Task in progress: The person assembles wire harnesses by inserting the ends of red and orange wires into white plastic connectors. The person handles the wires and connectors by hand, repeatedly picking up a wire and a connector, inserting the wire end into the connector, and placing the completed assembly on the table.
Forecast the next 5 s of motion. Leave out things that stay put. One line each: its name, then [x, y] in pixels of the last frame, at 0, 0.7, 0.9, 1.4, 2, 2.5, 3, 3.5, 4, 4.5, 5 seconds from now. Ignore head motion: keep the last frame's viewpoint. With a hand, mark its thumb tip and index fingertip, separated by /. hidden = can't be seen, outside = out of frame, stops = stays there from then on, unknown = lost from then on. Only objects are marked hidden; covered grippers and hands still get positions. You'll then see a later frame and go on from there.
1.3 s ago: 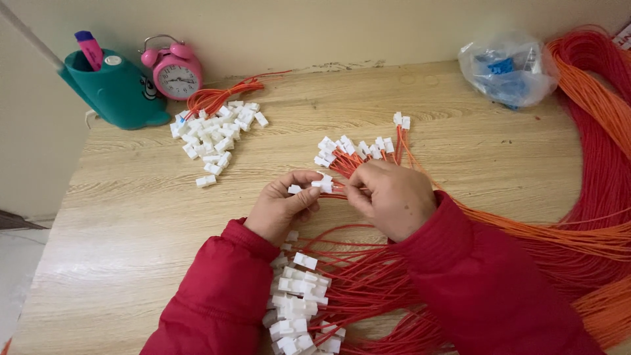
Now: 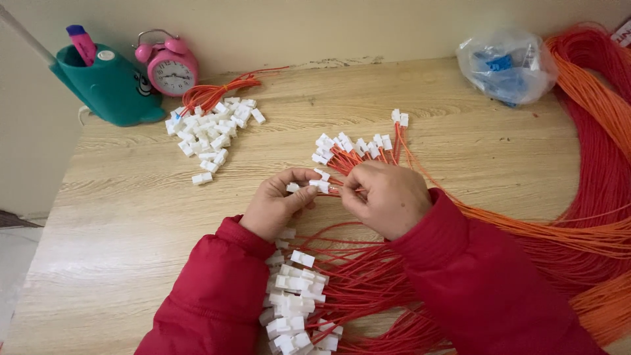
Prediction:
white plastic connector with red wire: [319, 186] [321, 188] [319, 189] [317, 184] [320, 188] [322, 182] [294, 176] [292, 178] [291, 178] [291, 179] [296, 170]
small bunch of orange wires with metal tips: hidden hidden hidden hidden hidden hidden hidden outside outside [471, 347] [431, 170]
left hand: [315, 188]/[315, 177] [316, 191]/[317, 179] [316, 190]/[315, 178] [313, 185]/[314, 175] [315, 186]/[318, 178] [314, 186]/[318, 175] [303, 181]/[304, 164] [301, 183]/[302, 168] [304, 182]/[305, 167] [301, 185]/[303, 170] [304, 178]/[305, 161]
right hand: [344, 190]/[354, 193] [343, 192]/[351, 195] [342, 192]/[349, 196] [341, 186]/[344, 190] [338, 189]/[341, 193] [342, 178]/[342, 179] [404, 206]/[396, 188] outside outside/[429, 354] [469, 354]/[459, 351] [421, 169]/[411, 177]

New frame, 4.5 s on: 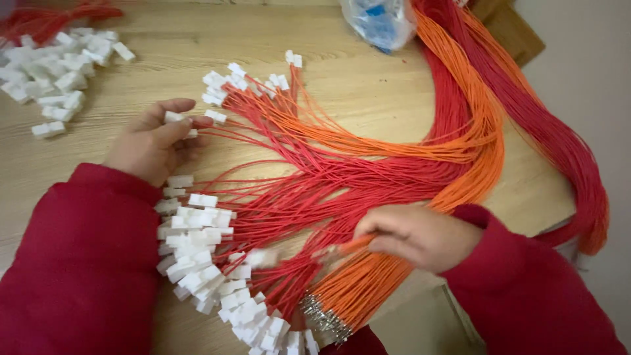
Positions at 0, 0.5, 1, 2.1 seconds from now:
white plastic connector with red wire: [175, 117] [183, 114] [184, 111] [185, 102]
small bunch of orange wires with metal tips: [370, 240] [322, 86] [263, 53] [226, 94]
left hand: [190, 123]/[190, 106] [195, 121]/[193, 104] [202, 112]/[203, 100] [190, 104]/[199, 112]
right hand: [369, 245]/[361, 247] [312, 83]/[305, 96] [242, 51]/[239, 59] [203, 112]/[208, 106]

